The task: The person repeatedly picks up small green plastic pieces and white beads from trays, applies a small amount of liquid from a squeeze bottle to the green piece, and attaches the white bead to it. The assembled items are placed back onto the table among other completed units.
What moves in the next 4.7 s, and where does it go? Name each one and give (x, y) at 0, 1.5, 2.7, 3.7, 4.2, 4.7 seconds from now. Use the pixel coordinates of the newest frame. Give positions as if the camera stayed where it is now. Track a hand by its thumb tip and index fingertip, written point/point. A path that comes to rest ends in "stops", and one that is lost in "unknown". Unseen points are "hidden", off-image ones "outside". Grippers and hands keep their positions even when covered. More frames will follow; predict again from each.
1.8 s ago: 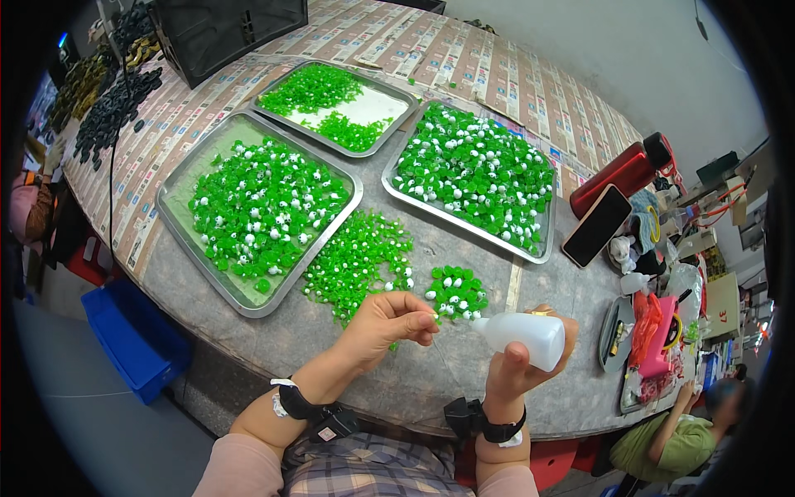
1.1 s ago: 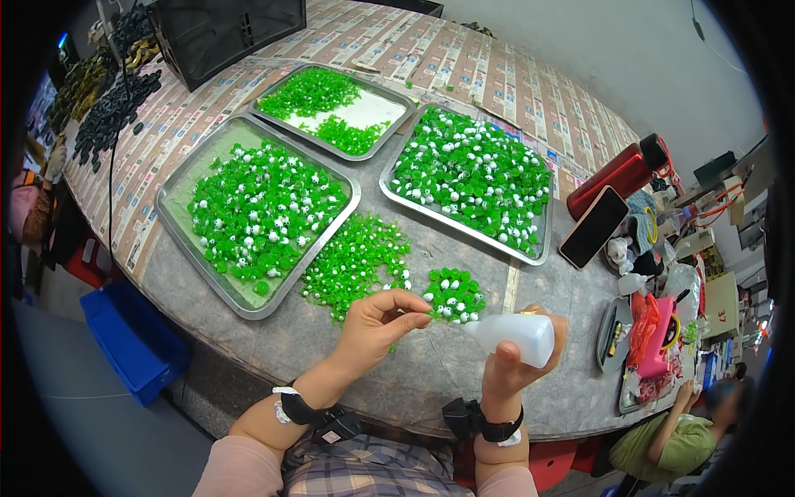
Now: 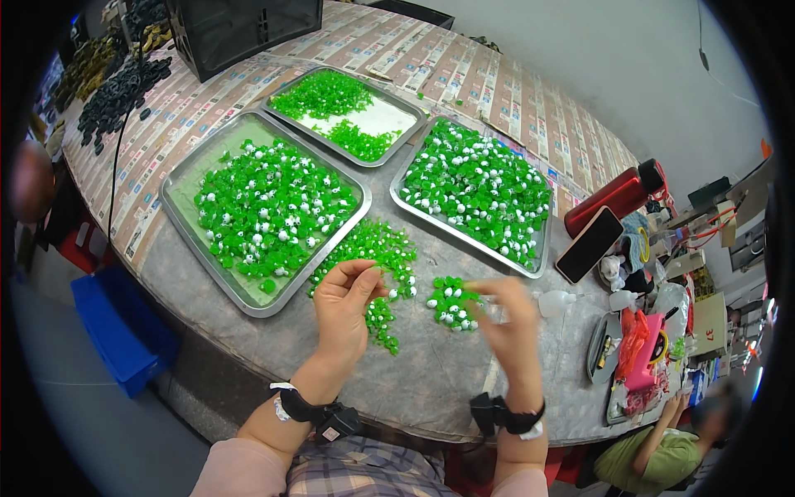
translucent white squeeze bottle: (555, 303) (555, 303) (555, 303) (555, 303) (574, 297) (545, 333)
small green plastic piece: (380, 267) (440, 319) hidden hidden hidden hidden
small green plastic piece: hidden hidden (405, 291) (432, 321) (442, 324) (440, 323)
left hand: (374, 271)/(374, 264) (430, 317)/(431, 314) (327, 253)/(344, 243) (426, 325)/(430, 316) (434, 324)/(439, 317) (432, 321)/(434, 319)
right hand: (477, 304)/(481, 283) (454, 325)/(458, 313) (416, 297)/(419, 289) (537, 300)/(539, 303) (563, 296)/(566, 289) (543, 347)/(557, 316)

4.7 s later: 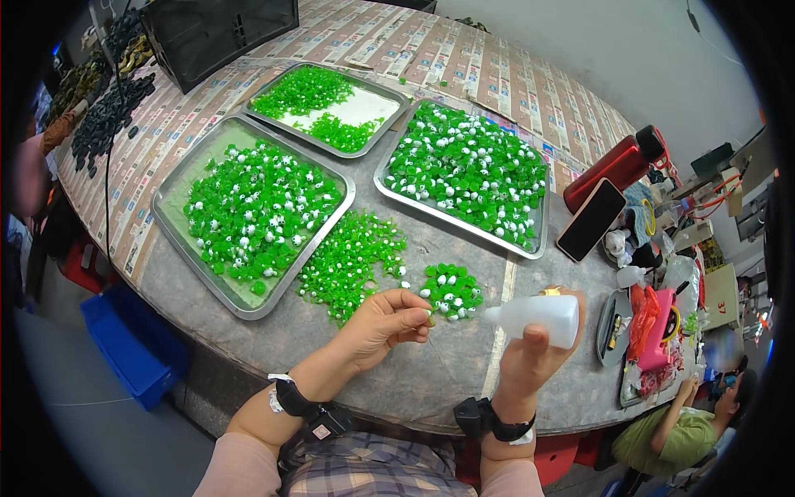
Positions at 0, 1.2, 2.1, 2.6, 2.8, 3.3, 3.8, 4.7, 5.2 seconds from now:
translucent white squeeze bottle: (538, 321) (523, 332) (567, 304) (565, 282) stops
small green plastic piece: (430, 313) (431, 311) (418, 303) (401, 289) (386, 282) (394, 286) (423, 312) (436, 320) (435, 317)
white bead with green base: hidden hidden hidden hidden hidden hidden (477, 310) (450, 320) (445, 319)
left hand: (421, 311)/(424, 309) (424, 311)/(425, 314) (409, 306)/(411, 296) (395, 289)/(392, 281) (380, 284)/(376, 275) (388, 288)/(385, 280) (415, 313)/(417, 306) (424, 316)/(429, 310) (428, 319)/(432, 313)
right hand: (534, 337)/(552, 299) (506, 341)/(539, 309) (571, 303)/(579, 289) (561, 285)/(579, 277) (541, 283)/(555, 267) (476, 305)/(477, 295) (479, 321)/(482, 302) (454, 329)/(457, 311) (448, 330)/(452, 313)

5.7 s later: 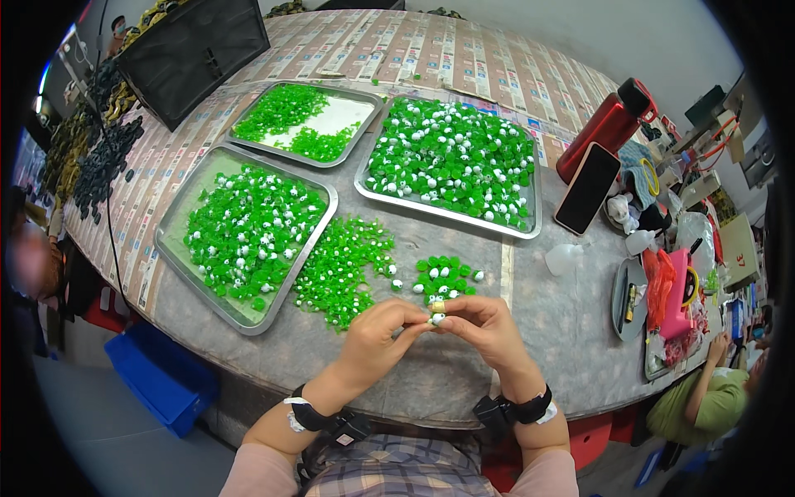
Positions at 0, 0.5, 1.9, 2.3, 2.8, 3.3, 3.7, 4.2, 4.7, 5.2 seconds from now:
translucent white squeeze bottle: (563, 258) (563, 258) (569, 254) (546, 303) (495, 331) (501, 328) (502, 326) (500, 326) (582, 241) (568, 262)
small green plastic piece: hidden hidden (427, 310) (431, 312) (431, 315) (431, 314) (430, 313) (427, 311) (418, 303) (408, 295)
left hand: (425, 326)/(422, 319) (344, 259)/(347, 250) (417, 311)/(429, 302) (419, 315)/(431, 307) (419, 313)/(427, 312) (419, 312)/(426, 314) (419, 313)/(426, 314) (419, 315)/(422, 308) (410, 308)/(412, 299) (397, 299)/(401, 289)
right hand: (444, 322)/(435, 307) (564, 265)/(567, 248) (561, 256)/(566, 243) (551, 324)/(570, 274) (477, 344)/(518, 303) (484, 341)/(523, 300) (495, 337)/(523, 303) (492, 336)/(516, 308) (578, 244)/(590, 236) (593, 254)/(610, 244)

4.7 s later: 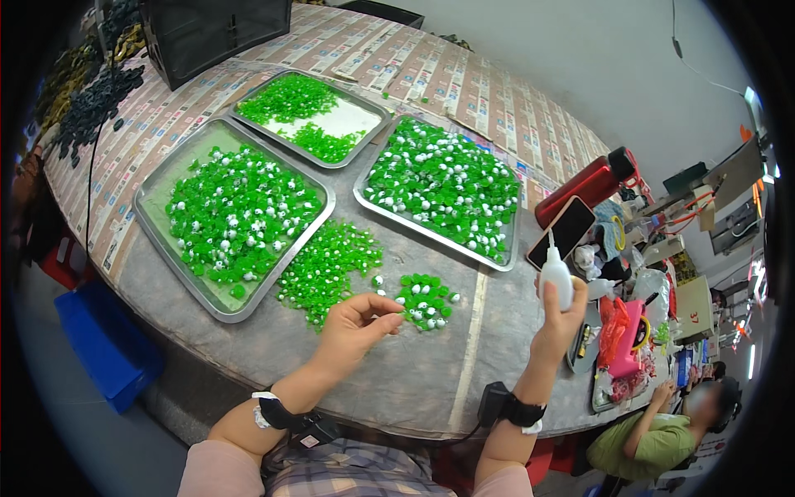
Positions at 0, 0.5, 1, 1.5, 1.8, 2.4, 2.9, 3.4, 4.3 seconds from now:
translucent white squeeze bottle: (555, 281) (536, 298) stops
small green plastic piece: (405, 314) (397, 306) (408, 318) (411, 325) (408, 319) (411, 328) (370, 286) hidden hidden
white bead with green base: hidden hidden (461, 299) (418, 325) (424, 320) (419, 326) (380, 288) hidden hidden
left hand: (397, 318)/(399, 310) (387, 308)/(391, 299) (400, 322)/(403, 316) (401, 326)/(407, 320) (395, 316)/(399, 311) (407, 333)/(406, 323) (362, 297)/(360, 292) (324, 273)/(317, 250) (396, 326)/(404, 319)
right hand: (552, 283)/(562, 278) (560, 293)/(577, 287) (460, 308)/(466, 294) (423, 332)/(420, 316) (427, 327)/(433, 309) (426, 329)/(419, 313) (430, 309)/(428, 289) (362, 305)/(364, 292) (536, 294)/(552, 290)

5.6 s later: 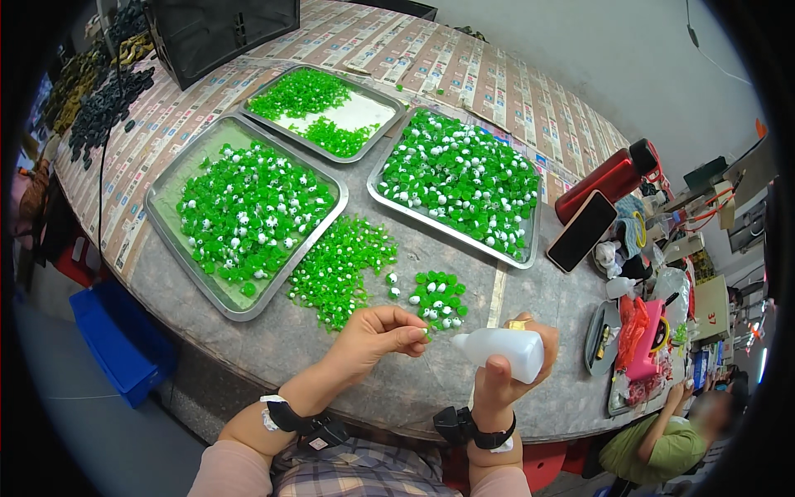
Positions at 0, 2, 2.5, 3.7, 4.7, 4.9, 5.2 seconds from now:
translucent white squeeze bottle: (503, 352) (550, 293) stops
small green plastic piece: (427, 332) (418, 322) (416, 320) (417, 327) hidden hidden hidden
white bead with green base: hidden hidden (462, 308) (425, 326) hidden hidden hidden
left hand: (417, 330)/(422, 329) (408, 327)/(412, 316) (409, 323)/(412, 314) (409, 329)/(412, 323) (299, 246)/(284, 218) (368, 301)/(367, 294) (363, 298)/(368, 296)
right hand: (476, 367)/(518, 329) (553, 291)/(571, 282) (469, 315)/(473, 301) (431, 332)/(432, 318) (527, 295)/(530, 278) (565, 295)/(563, 283) (580, 297)/(573, 288)

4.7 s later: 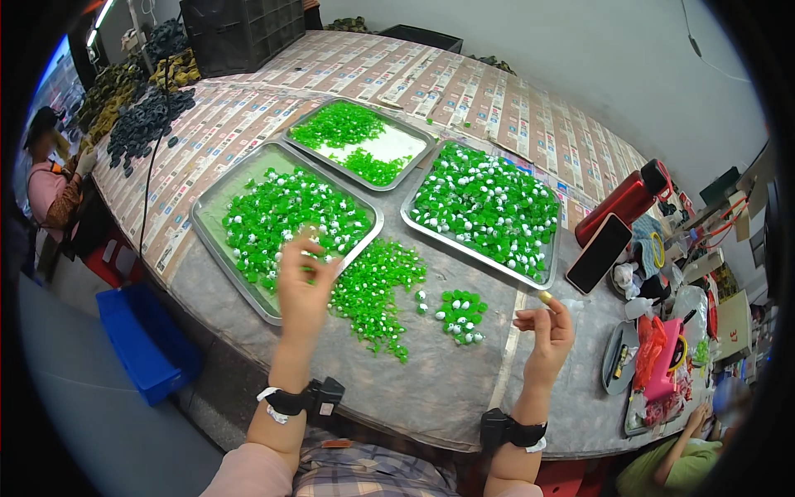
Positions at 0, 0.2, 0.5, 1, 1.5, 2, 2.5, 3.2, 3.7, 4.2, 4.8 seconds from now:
translucent white squeeze bottle: (565, 313) (565, 313) (565, 313) (565, 313) (565, 313) (565, 313) (565, 313) (565, 313) (565, 313) (570, 306) (536, 344)
small green plastic piece: hidden hidden hidden hidden hidden hidden (463, 336) (452, 342) (442, 328) (437, 325) (440, 333)
left hand: (338, 260)/(326, 236) (397, 315)/(396, 308) (393, 313)/(397, 311) (397, 310)/(401, 304) (403, 306)/(405, 303) (428, 303)/(424, 296) (456, 343)/(456, 330) (446, 346)/(453, 329) (433, 335)/(439, 328) (427, 323)/(432, 317) (430, 331)/(433, 327)
right hand: (542, 311)/(545, 296) (579, 311)/(577, 300) (593, 314)/(588, 305) (599, 311)/(594, 303) (594, 309)/(589, 301) (560, 317)/(558, 311) (469, 339)/(468, 335) (460, 347)/(473, 333) (517, 326)/(532, 314) (559, 306)/(569, 298) (529, 363)/(549, 332)

